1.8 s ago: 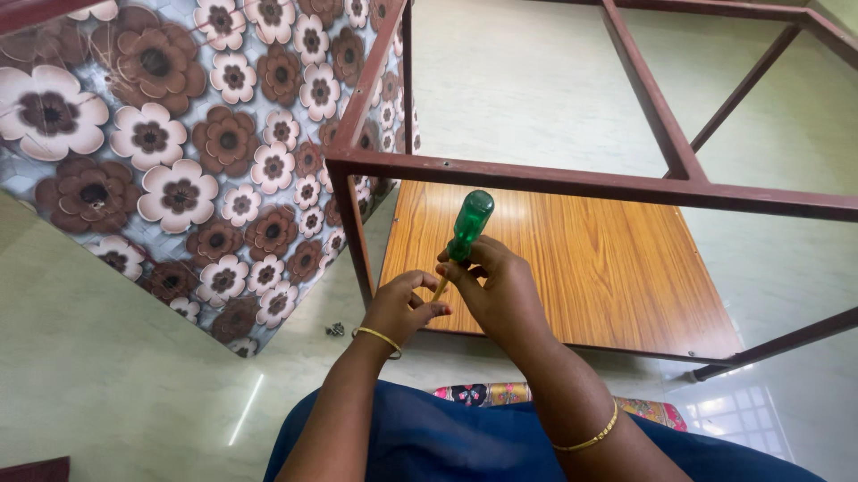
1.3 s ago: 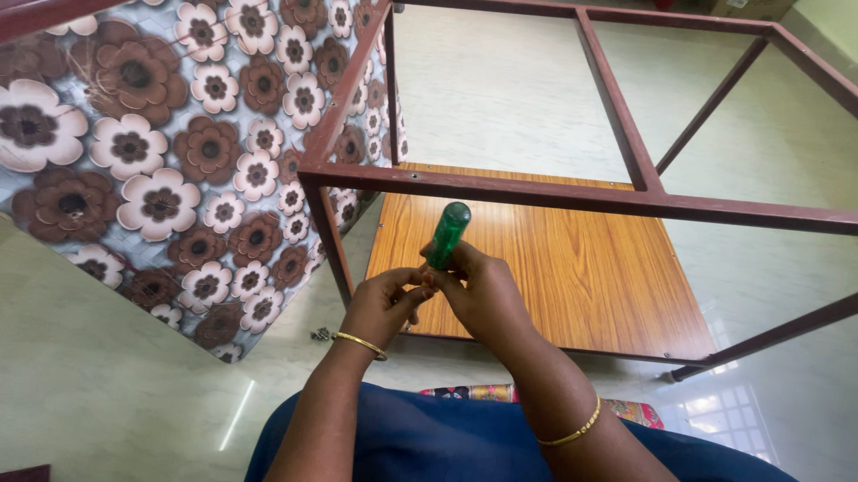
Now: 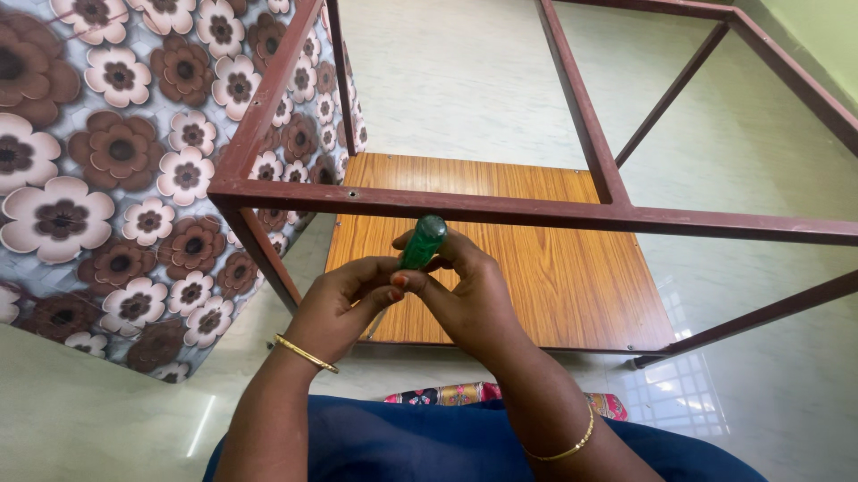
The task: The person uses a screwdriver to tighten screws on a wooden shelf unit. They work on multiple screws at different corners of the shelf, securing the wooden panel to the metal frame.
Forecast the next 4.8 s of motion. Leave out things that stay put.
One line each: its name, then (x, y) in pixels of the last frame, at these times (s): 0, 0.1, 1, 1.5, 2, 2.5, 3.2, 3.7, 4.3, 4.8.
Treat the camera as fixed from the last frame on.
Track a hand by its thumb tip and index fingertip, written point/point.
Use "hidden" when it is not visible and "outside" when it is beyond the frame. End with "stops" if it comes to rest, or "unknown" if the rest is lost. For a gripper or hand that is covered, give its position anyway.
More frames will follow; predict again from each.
green-handled screwdriver with yellow shaft: (417, 254) (415, 255) (407, 264) (412, 273) (422, 266) (419, 269) (409, 271) (407, 265) (430, 274) (425, 268)
left hand: (399, 293)/(404, 273) (402, 293)/(407, 276) (401, 291)/(400, 279) (405, 296)/(396, 290) (404, 298)/(408, 278) (407, 301)/(403, 283) (409, 298)/(390, 292) (394, 298)/(394, 282) (394, 315)/(396, 290) (381, 319)/(381, 310)
right hand: (398, 278)/(402, 247) (401, 280)/(403, 244) (404, 286)/(404, 249) (414, 287)/(407, 265) (416, 285)/(415, 248) (410, 288)/(416, 258) (400, 293)/(402, 255) (404, 286)/(400, 247) (401, 298)/(402, 270) (391, 294)/(391, 269)

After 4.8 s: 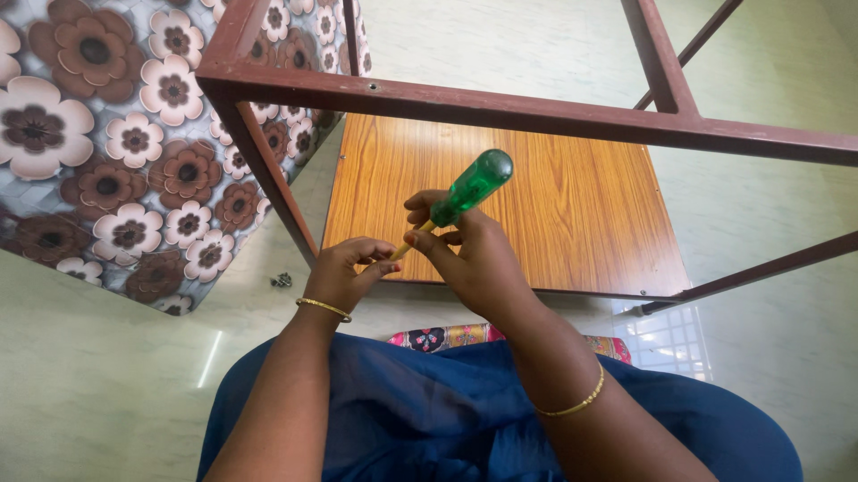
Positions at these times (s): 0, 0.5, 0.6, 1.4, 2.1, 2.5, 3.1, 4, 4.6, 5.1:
green-handled screwdriver with yellow shaft: (444, 212) (430, 201) (428, 203) (449, 194) (455, 200) (454, 201) (455, 203) (444, 219) (432, 219) (459, 212)
small dark metal screw: hidden hidden hidden hidden hidden hidden (375, 258) (290, 272) hidden hidden
left hand: (393, 265)/(393, 255) (399, 263)/(394, 246) (399, 263)/(397, 245) (382, 262)/(385, 253) (382, 274)/(388, 268) (379, 270)/(382, 269) (370, 252)/(382, 248) (273, 272)/(283, 266) (283, 282)/(286, 274) (281, 276)/(283, 270)
right hand: (410, 236)/(411, 209) (402, 237)/(402, 223) (400, 237)/(401, 223) (421, 225)/(420, 214) (427, 231)/(427, 221) (425, 231)/(426, 223) (425, 234)/(425, 226) (413, 233)/(405, 227) (404, 234)/(397, 228) (429, 227)/(422, 219)

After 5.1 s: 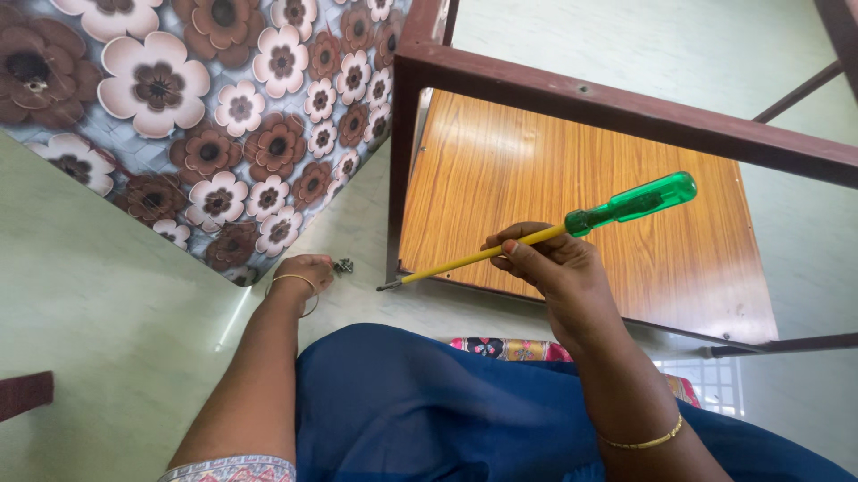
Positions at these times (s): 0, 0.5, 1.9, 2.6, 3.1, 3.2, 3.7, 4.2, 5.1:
green-handled screwdriver with yellow shaft: (544, 234) (673, 254) (734, 282) (769, 281) (814, 280) (817, 280) (829, 277) (814, 274) (823, 262)
left hand: (330, 268)/(332, 262) (466, 305)/(442, 302) (502, 292)/(535, 249) (472, 290)/(504, 240) (473, 288)/(489, 235) (480, 285)/(487, 242) (645, 311)/(645, 289) (736, 323)/(727, 303) (748, 304)/(746, 296)
right hand: (511, 245)/(502, 236) (626, 267)/(618, 254) (727, 275)/(725, 267) (734, 277)/(726, 266) (758, 289)/(751, 272) (761, 288)/(756, 272) (783, 295)/(782, 282) (794, 300)/(794, 287) (799, 285)/(800, 277)

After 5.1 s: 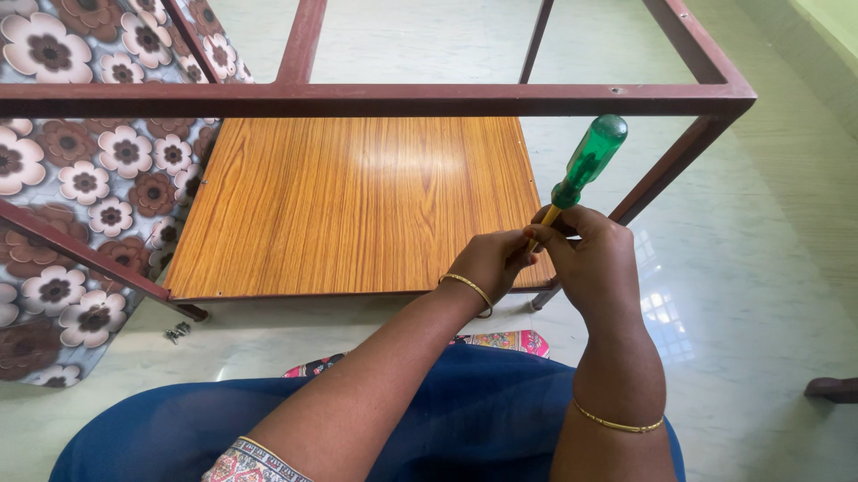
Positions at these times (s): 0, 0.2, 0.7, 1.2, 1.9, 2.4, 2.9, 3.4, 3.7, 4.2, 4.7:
left hand: (533, 252)/(535, 245) (531, 250)/(534, 242) (538, 259)/(532, 250) (533, 251)/(535, 251) (537, 257)/(538, 252) (542, 261)/(533, 254) (549, 266)/(528, 253) (539, 258)/(532, 249) (547, 261)/(529, 252) (545, 259)/(542, 246) (544, 267)/(535, 250)
right hand: (537, 227)/(542, 219) (533, 231)/(538, 222) (539, 219)/(541, 214) (538, 224)/(531, 219) (539, 226)/(544, 221) (536, 225)/(553, 212) (546, 224)/(554, 212) (545, 226)/(555, 209) (543, 224)/(556, 209) (549, 225)/(546, 207) (545, 223)/(548, 204)

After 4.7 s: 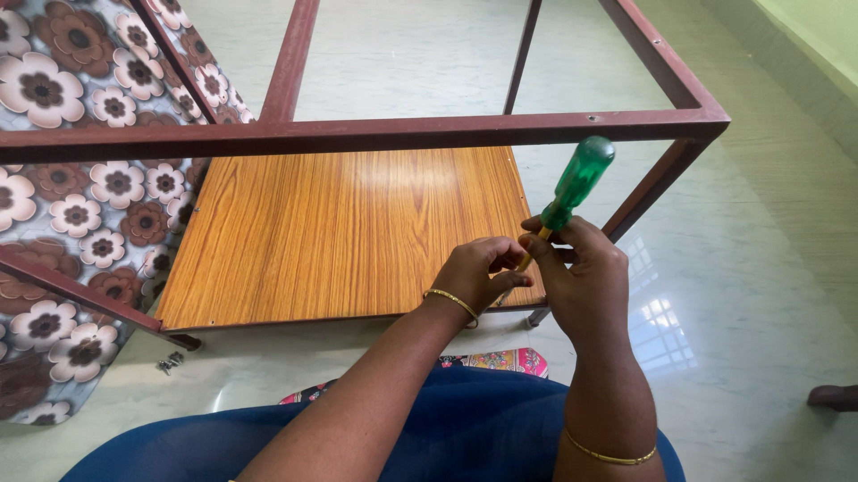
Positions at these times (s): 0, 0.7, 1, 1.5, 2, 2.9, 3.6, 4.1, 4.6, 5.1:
green-handled screwdriver with yellow shaft: (552, 220) (402, 251) (383, 276) (386, 283) (384, 281) (384, 281) (409, 266) (380, 269) (388, 286) (391, 276)
left hand: (532, 281)/(523, 264) (369, 264)/(369, 253) (362, 284)/(362, 275) (365, 293)/(369, 275) (391, 312)/(374, 267) (383, 295)/(377, 273) (384, 276)/(387, 271) (365, 276)/(369, 266) (380, 285)/(384, 284) (359, 285)/(343, 256)
right hand: (531, 239)/(533, 220) (456, 256)/(451, 251) (496, 278)/(497, 271) (510, 296)/(520, 296) (507, 294)/(512, 289) (524, 265)/(524, 261) (459, 296)/(469, 270) (431, 313)/(442, 277) (442, 289)/(446, 263) (439, 293)/(443, 282)

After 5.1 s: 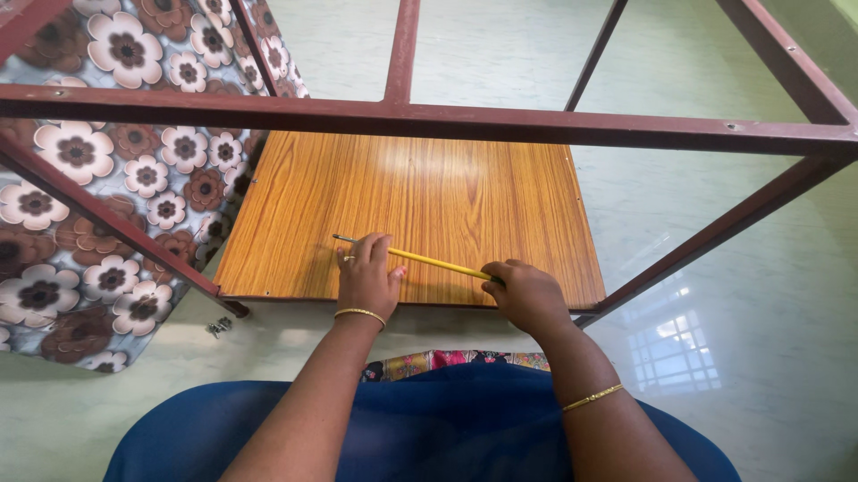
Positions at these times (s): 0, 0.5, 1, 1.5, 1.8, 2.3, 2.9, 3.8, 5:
green-handled screwdriver with yellow shaft: (436, 262) (443, 263) (443, 266) (453, 253) (475, 249) (531, 241) (576, 233) (592, 226) (597, 218)
left hand: (402, 268)/(389, 238) (385, 282)/(354, 249) (397, 274)/(363, 221) (441, 263)/(437, 260) (454, 259)/(452, 254) (472, 258)/(470, 250) (533, 267)/(532, 250) (571, 283)/(561, 277) (567, 280)/(564, 271)
right hand: (483, 285)/(487, 275) (490, 286)/(490, 273) (490, 283)/(489, 268) (524, 244)/(559, 197) (541, 236)/(539, 223) (563, 237)/(555, 218) (549, 253)/(549, 241) (574, 249)/(579, 237) (573, 244)/(580, 233)

